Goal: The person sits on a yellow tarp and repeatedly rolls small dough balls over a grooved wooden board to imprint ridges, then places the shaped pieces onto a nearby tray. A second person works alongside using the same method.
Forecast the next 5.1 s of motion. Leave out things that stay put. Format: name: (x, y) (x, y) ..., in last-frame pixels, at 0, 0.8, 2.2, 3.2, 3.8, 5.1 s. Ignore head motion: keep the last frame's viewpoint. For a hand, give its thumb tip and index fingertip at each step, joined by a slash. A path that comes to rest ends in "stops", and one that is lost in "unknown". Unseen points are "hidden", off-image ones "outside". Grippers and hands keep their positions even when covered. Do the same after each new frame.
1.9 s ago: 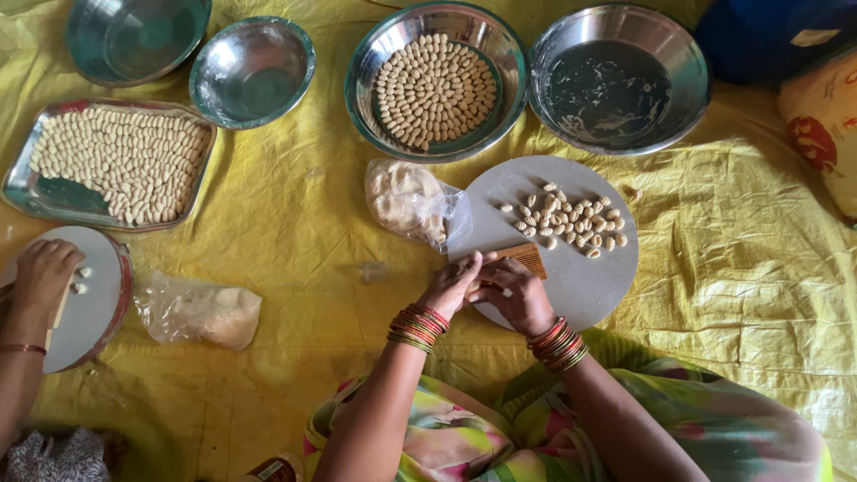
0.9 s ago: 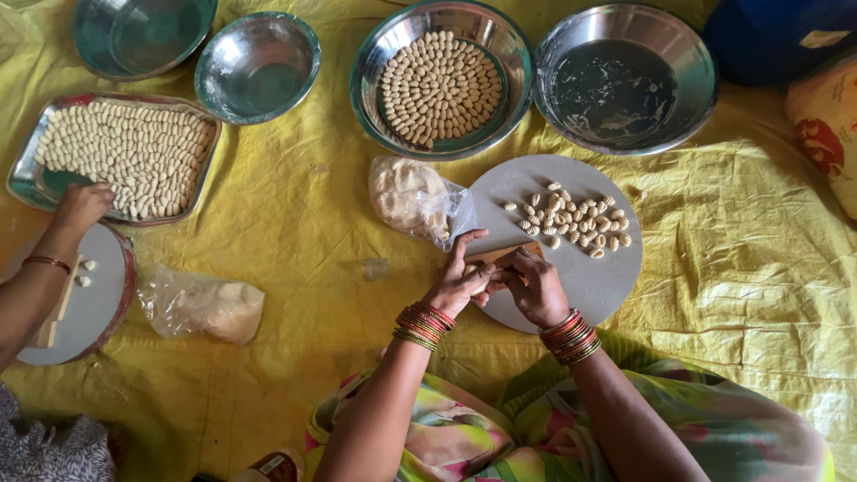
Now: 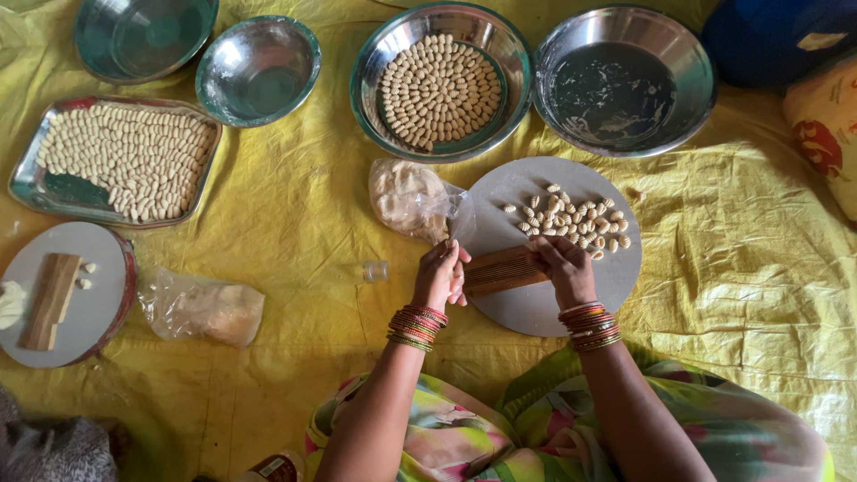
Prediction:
grooved wooden board: (498, 272) (499, 270) (491, 271) (489, 270) (488, 271) (480, 277)
small dough piece: hidden hidden hidden (503, 269) (507, 269) (535, 268)
left hand: (454, 242)/(465, 260) (456, 256)/(447, 263) (473, 257)/(466, 265) (472, 257)/(462, 273) (471, 258)/(460, 273) (454, 267)/(431, 273)
right hand: (542, 244)/(536, 241) (532, 252)/(532, 248) (503, 272)/(497, 266) (511, 267)/(509, 259) stops

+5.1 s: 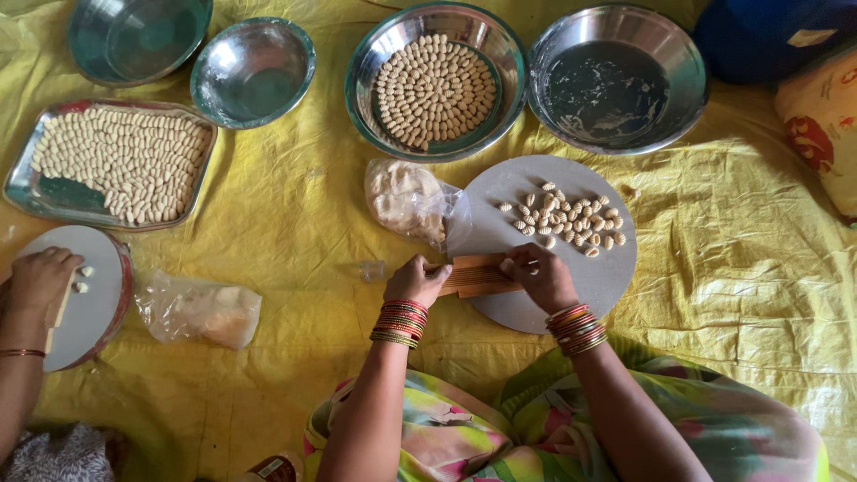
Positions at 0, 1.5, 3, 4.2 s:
grooved wooden board: (477, 276) (496, 270) stops
left hand: (451, 267)/(428, 273) (490, 276)/(497, 281) (460, 276)/(475, 269) (477, 274)/(471, 285)
right hand: (507, 268)/(512, 258) (488, 287)/(484, 273) (532, 248)/(528, 239) (497, 284)/(498, 262)

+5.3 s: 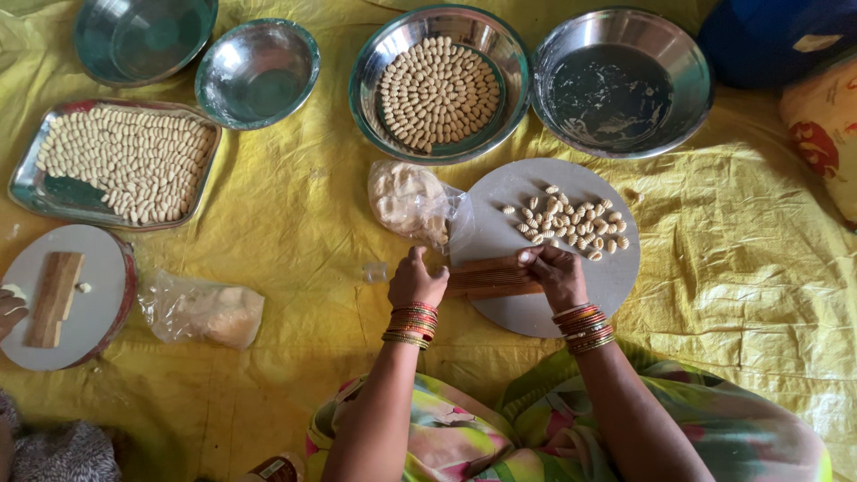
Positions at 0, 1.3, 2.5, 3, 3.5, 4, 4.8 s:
grooved wooden board: (493, 277) (487, 270) (484, 270) (482, 270) (482, 272) (481, 272) (474, 271)
small dough piece: (526, 257) hidden (502, 267) (507, 268) (499, 270) (508, 273) hidden
left hand: (445, 266)/(422, 249) (469, 258)/(457, 277) (465, 255)/(456, 270) (466, 256)/(454, 275) (470, 258)/(458, 268) (463, 257)/(452, 263) (446, 259)/(430, 267)
right hand: (525, 255)/(521, 255) (502, 269)/(499, 259) (508, 267)/(506, 263) (515, 268)/(515, 267) (504, 270)/(512, 263) (513, 271)/(510, 264) (501, 278)/(513, 275)

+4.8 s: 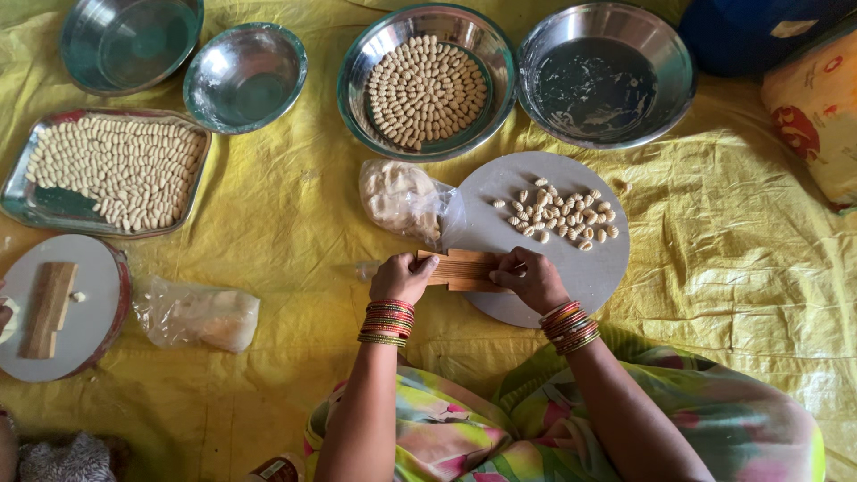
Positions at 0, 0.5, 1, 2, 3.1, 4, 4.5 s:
grooved wooden board: (466, 270) (470, 274) (480, 277) (500, 280) stops
left hand: (438, 259)/(423, 268) (436, 263)/(422, 274) (447, 276)/(421, 279) (479, 269)/(493, 281) (471, 262)/(480, 248) (482, 261)/(486, 278) (485, 273)/(480, 278)
right hand: (494, 276)/(505, 273) (552, 246)/(550, 240) (547, 239)/(543, 233) (483, 290)/(484, 283) (519, 250)/(507, 245) (492, 280)/(489, 265) (493, 284)/(494, 269)

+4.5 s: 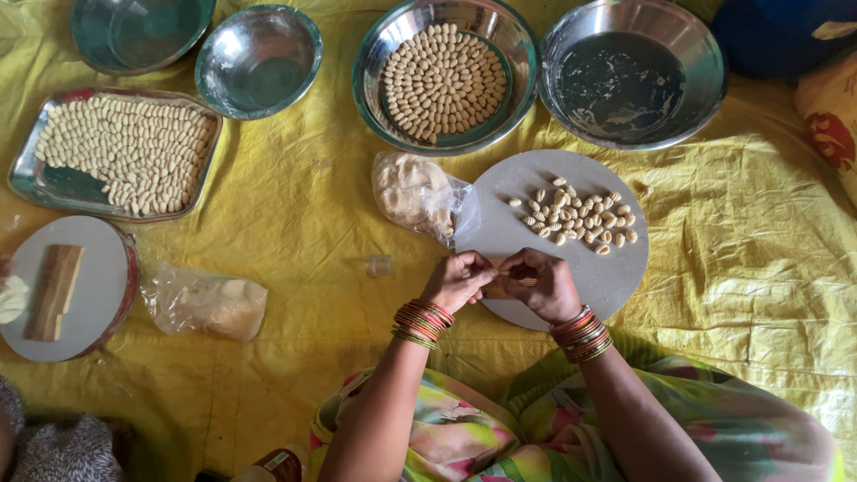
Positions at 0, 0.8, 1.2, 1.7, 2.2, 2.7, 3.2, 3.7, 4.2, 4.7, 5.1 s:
grooved wooden board: (509, 281) (509, 281) (489, 284) (497, 278) (503, 274) (490, 282) (485, 275) stops
left hand: (495, 272)/(490, 277) (460, 271)/(463, 256) (455, 255)/(456, 267) (474, 267)/(448, 274) (476, 252)/(475, 258) (472, 264)/(465, 275) (473, 262)/(463, 270) (468, 259)/(458, 274) stops
right hand: (503, 284)/(504, 269) (523, 256)/(517, 248) (515, 261)/(510, 265) (517, 258)/(513, 258) (546, 250)/(536, 244) (511, 274)/(508, 266) (503, 272)/(504, 266) (510, 271)/(509, 266) (519, 268)/(517, 265) (530, 269)/(525, 269) (511, 276)/(519, 272)

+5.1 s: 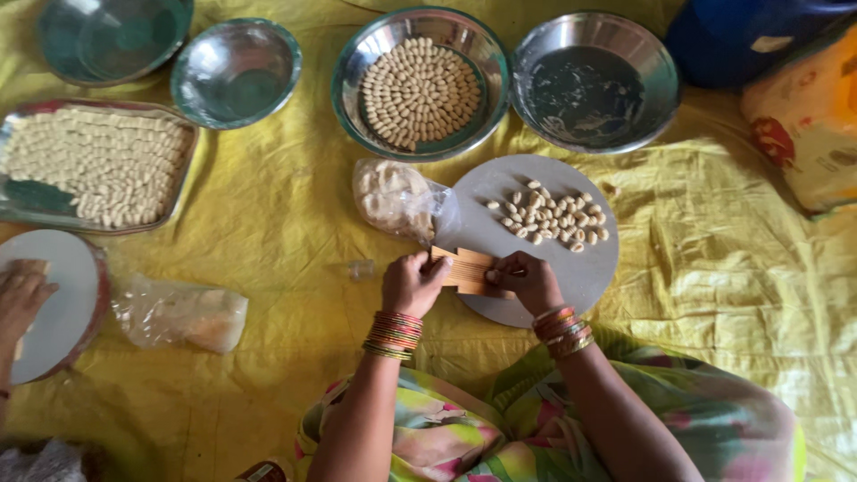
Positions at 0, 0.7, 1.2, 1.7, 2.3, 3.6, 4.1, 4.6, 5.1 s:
left hand: (451, 258)/(437, 270) (430, 252)/(436, 243) (470, 262)/(462, 283) (478, 262)/(472, 234) (459, 262)/(449, 226) (459, 263)/(444, 281) (454, 263)/(440, 279) stops
right hand: (491, 276)/(499, 272) (513, 254)/(511, 239) (472, 282)/(468, 270) (485, 273)/(481, 264) (494, 257)/(491, 248) (501, 268)/(494, 264) (485, 278)/(482, 271) (491, 274)/(490, 269) (498, 270)/(498, 268)

